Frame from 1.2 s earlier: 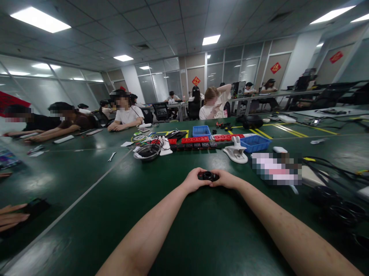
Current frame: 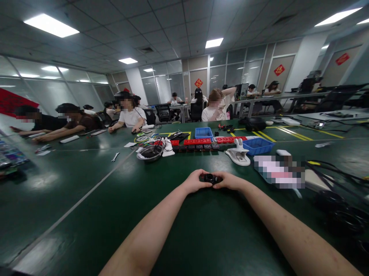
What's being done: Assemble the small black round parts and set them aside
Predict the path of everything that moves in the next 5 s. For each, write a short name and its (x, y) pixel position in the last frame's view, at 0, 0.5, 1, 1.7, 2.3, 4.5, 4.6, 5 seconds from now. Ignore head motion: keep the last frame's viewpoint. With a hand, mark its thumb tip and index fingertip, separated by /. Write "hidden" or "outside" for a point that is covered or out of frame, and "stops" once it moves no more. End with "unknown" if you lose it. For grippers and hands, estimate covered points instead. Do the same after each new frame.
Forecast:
small black round part: (206, 178) (207, 177) (206, 173) (203, 178) (202, 175) (59, 235) (52, 240) (57, 234)
small black round part: (217, 179) (217, 179) (211, 176) (209, 176) (223, 166) (217, 179) stops
left hand: (211, 186)/(209, 176) (213, 185)/(208, 175) (212, 177)/(204, 172) (210, 187)/(205, 175) (208, 181)/(202, 173) (72, 230)/(64, 231) (63, 236)/(56, 235) (66, 233)/(58, 232)
right hand: (215, 187)/(208, 179) (212, 187)/(212, 181) (210, 180)/(213, 178) (206, 175)/(209, 166) (216, 167)/(221, 163) (218, 169)/(217, 165) (218, 169)/(217, 165) (214, 175)/(215, 167)

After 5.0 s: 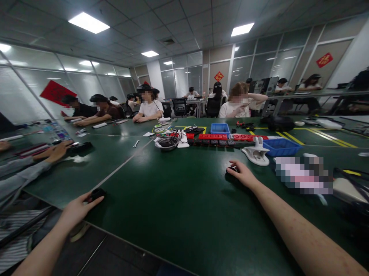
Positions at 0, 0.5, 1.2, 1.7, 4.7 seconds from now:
small black round part: (232, 172) (231, 172) (227, 175) (180, 170) hidden
left hand: (103, 196)/(97, 194) (91, 193)/(69, 185) (231, 181)/(229, 167) (180, 177)/(179, 169) unknown
right hand: (228, 169)/(229, 162) (229, 169)/(228, 163) (232, 164)/(227, 167) (234, 162)/(229, 167) unknown

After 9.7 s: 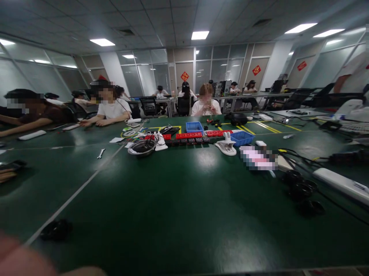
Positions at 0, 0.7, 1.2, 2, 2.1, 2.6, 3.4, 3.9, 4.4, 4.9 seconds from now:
small black round parts: hidden hidden hidden (295, 182) (294, 182) (284, 186) (190, 173) stops

